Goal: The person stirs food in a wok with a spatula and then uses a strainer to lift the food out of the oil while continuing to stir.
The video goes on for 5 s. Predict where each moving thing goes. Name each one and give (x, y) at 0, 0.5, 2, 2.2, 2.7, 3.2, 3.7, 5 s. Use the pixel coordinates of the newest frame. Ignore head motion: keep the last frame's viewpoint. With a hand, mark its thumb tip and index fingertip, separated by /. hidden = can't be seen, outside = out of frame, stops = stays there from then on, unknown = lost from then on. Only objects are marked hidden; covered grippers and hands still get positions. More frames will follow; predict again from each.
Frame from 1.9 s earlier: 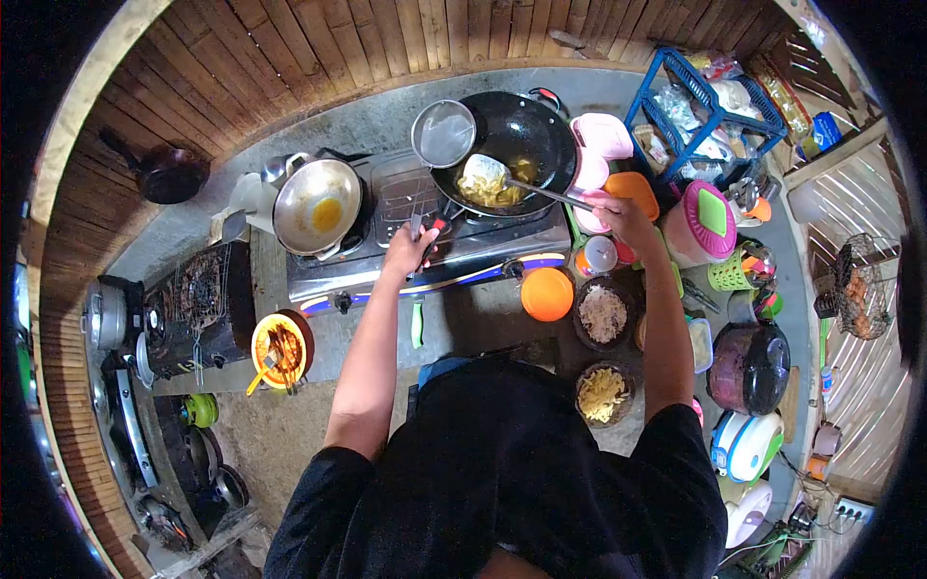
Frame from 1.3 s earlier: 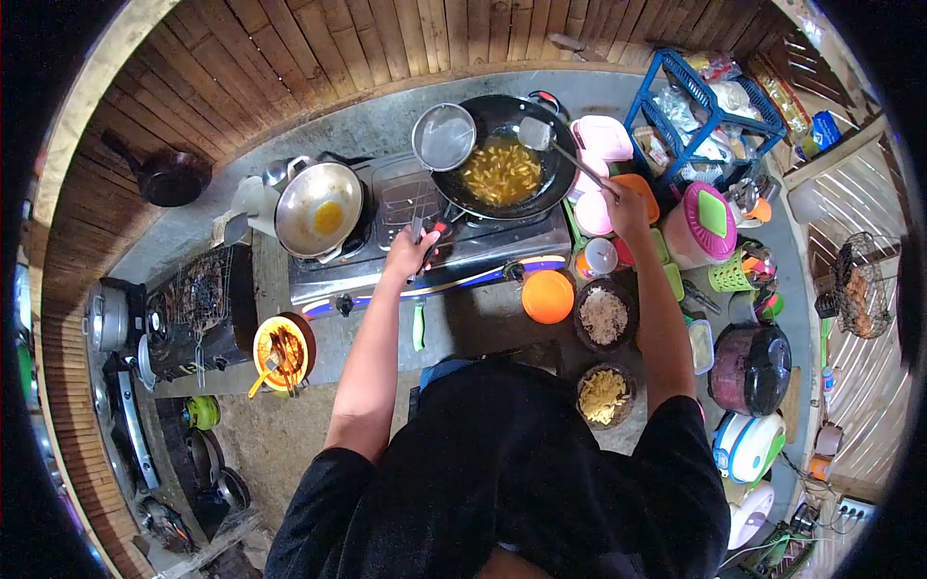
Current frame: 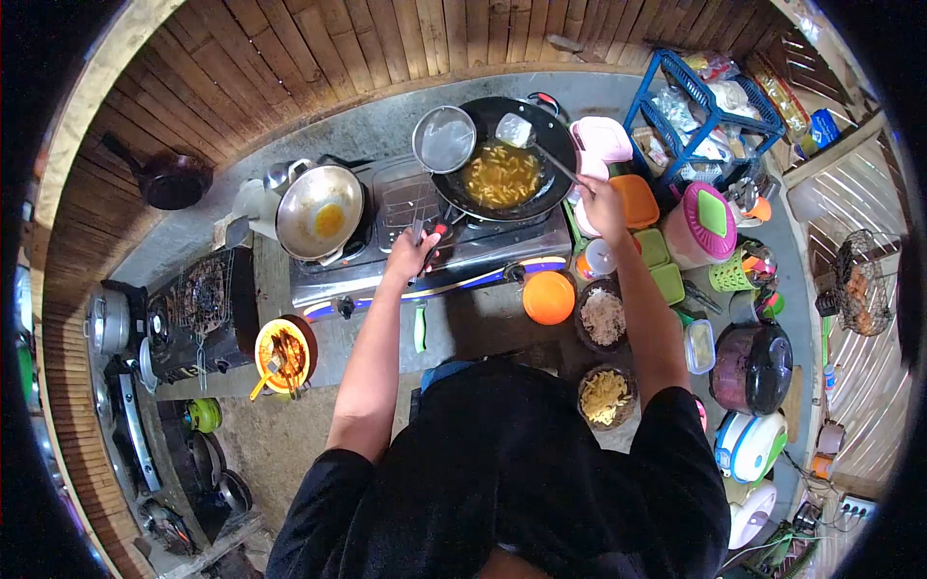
metal spatula with long dark handle: (542, 151) (518, 192) (528, 183) (546, 159) (556, 179) (523, 194) (560, 148) (561, 150)
yellow sliced food pieces: (501, 177) (494, 190) (499, 193) (503, 178) (495, 179) (486, 198) (500, 175) (500, 175)
right hand: (581, 181)/(581, 171) (579, 208)/(571, 204) (602, 202)/(595, 195) (609, 187)/(604, 177) (608, 200)/(606, 192) (593, 212)/(587, 204) (600, 180)/(599, 169) (600, 191)/(601, 178)

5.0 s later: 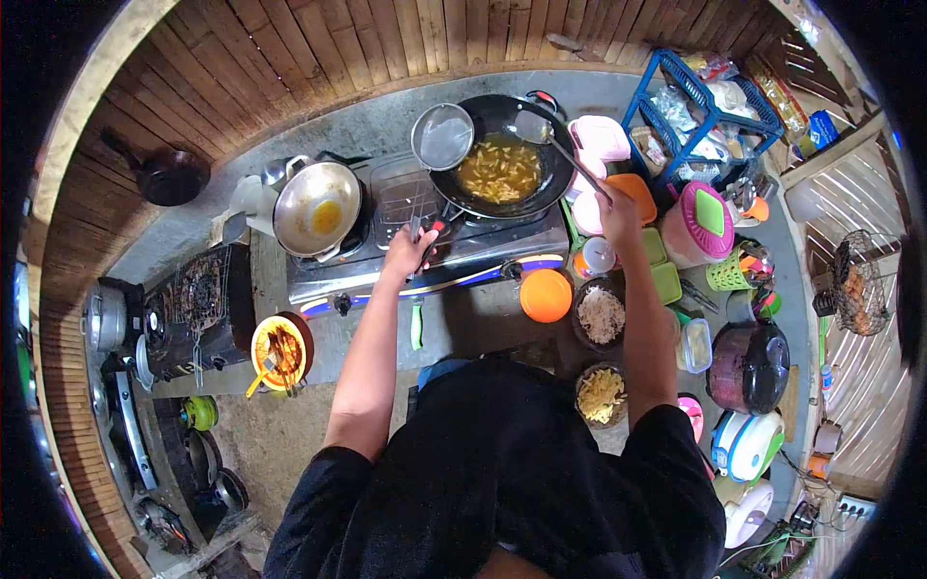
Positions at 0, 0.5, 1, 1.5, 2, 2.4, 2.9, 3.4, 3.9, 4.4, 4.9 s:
metal spatula with long dark handle: (559, 148) (528, 198) (539, 183) (570, 162) (526, 201) (556, 150) (524, 176) (529, 184) (568, 151) (526, 197) (543, 158)
yellow sliced food pieces: (498, 172) (487, 187) (503, 185) (506, 171) (481, 184) (504, 173) (493, 179) (497, 190) (502, 172) (487, 188) (506, 176)
right hand: (598, 189)/(599, 176) (576, 224)/(575, 214) (585, 223)/(583, 213) (601, 195)/(601, 186) (581, 219)/(574, 210) (596, 187)/(594, 176) (567, 197)/(563, 189) (590, 209)/(584, 199) (605, 187)/(605, 177) (582, 215)/(575, 210) (601, 194)/(597, 183)

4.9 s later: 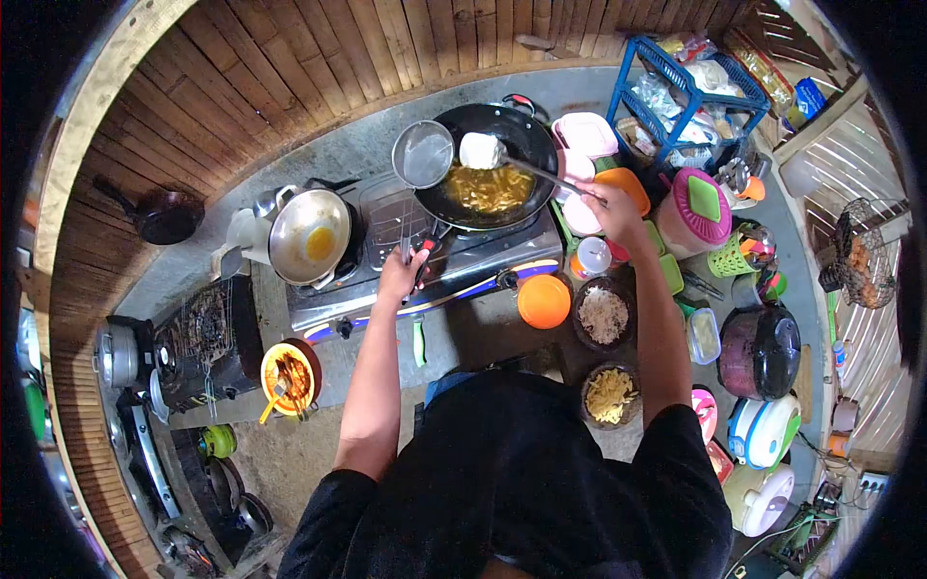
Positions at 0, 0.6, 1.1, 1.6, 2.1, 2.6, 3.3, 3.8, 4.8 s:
metal spatula with long dark handle: (521, 165) (499, 181) (513, 193) (546, 157) (516, 205) (542, 157) (513, 205) (529, 155) (513, 193)
yellow sliced food pieces: (487, 188) (473, 195) (483, 199) (483, 182) (470, 199) (483, 184) (460, 198) (481, 185) (477, 203)
right hand: (584, 195)/(580, 184) (552, 194)/(549, 186) (583, 210)/(578, 202) (591, 187)/(590, 176) (576, 211)/(572, 208) (592, 179)/(586, 169) (578, 203)/(574, 202) (582, 175)/(578, 168) (582, 206)/(578, 199)

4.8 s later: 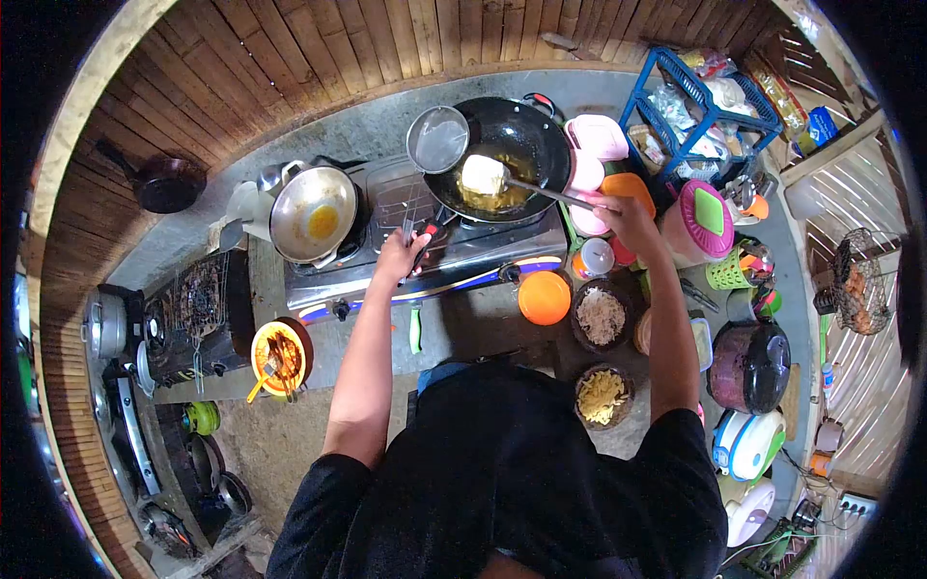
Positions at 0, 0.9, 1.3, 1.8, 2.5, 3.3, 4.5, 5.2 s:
metal spatula with long dark handle: (527, 187) (526, 193) (524, 193) (553, 150) (520, 197) (542, 177) (563, 169) (526, 173)
yellow sliced food pieces: (492, 194) (482, 189) (486, 195) (494, 172) (487, 190) (485, 180) (492, 178) (490, 189)
right hand: (595, 207)/(591, 200) (587, 210)/(584, 203) (591, 211)/(587, 205) (589, 181)/(589, 172) (585, 209)/(580, 201) (599, 196)/(597, 192) (612, 187)/(607, 176) (594, 197)/(589, 189)

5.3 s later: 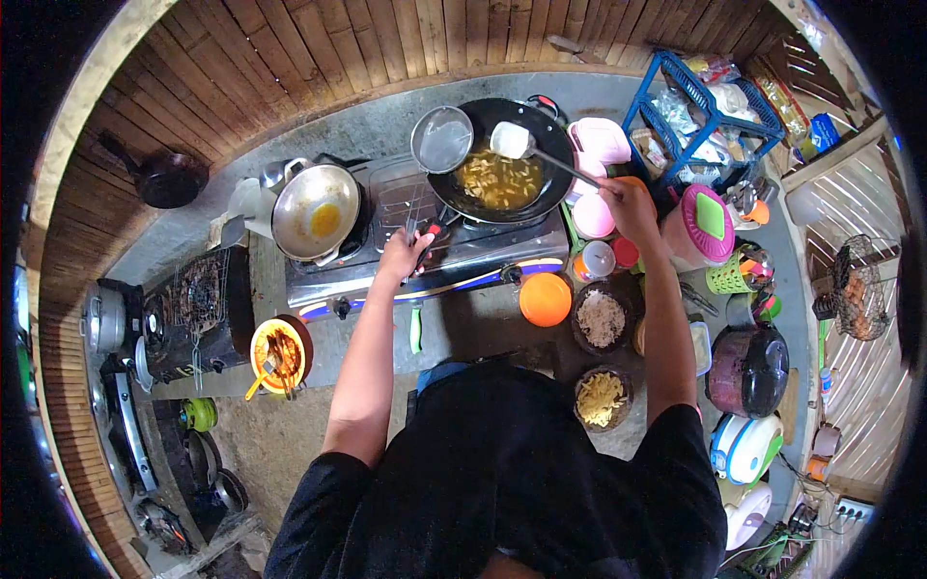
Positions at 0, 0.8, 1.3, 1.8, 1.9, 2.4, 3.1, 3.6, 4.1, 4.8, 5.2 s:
metal spatula with long dark handle: (547, 158) (516, 194) (538, 195) (557, 150) (556, 156) (522, 194) (554, 158) (512, 195) (552, 167) (526, 197) (544, 169)
yellow sliced food pieces: (498, 178) (482, 192) (496, 182) (498, 175) (498, 175) (485, 191) (497, 175) (484, 190) (498, 178) (486, 191) (497, 179)
right hand: (601, 187)/(597, 175) (576, 206)/(568, 206) (600, 214)/(596, 208) (603, 194)/(603, 180) (597, 195)/(597, 182) (588, 211)/(582, 204) (594, 192)/(592, 184) (574, 213)/(569, 212) (605, 199)/(604, 192) (587, 217)/(583, 211) (605, 204)/(603, 193)

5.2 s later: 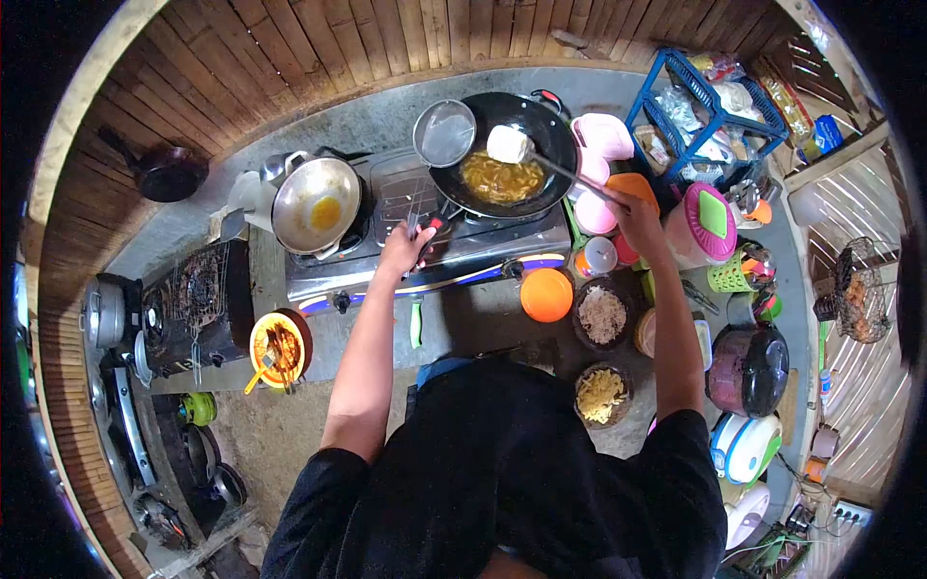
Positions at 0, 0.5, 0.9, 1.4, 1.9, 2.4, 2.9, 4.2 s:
metal spatula with long dark handle: (547, 164) (565, 162) (529, 195) (558, 156) (520, 185) (550, 159) (563, 153) (533, 164)
yellow sliced food pieces: (501, 177) (501, 177) (482, 187) (501, 170) (491, 181) (497, 173) stops
right hand: (609, 200)/(606, 189) (603, 189)/(603, 178) (593, 211)/(587, 205) (606, 189)/(606, 178) (574, 202)/(571, 194) (606, 186)/(601, 171) (611, 162)/(613, 162) (575, 158)/(583, 158)

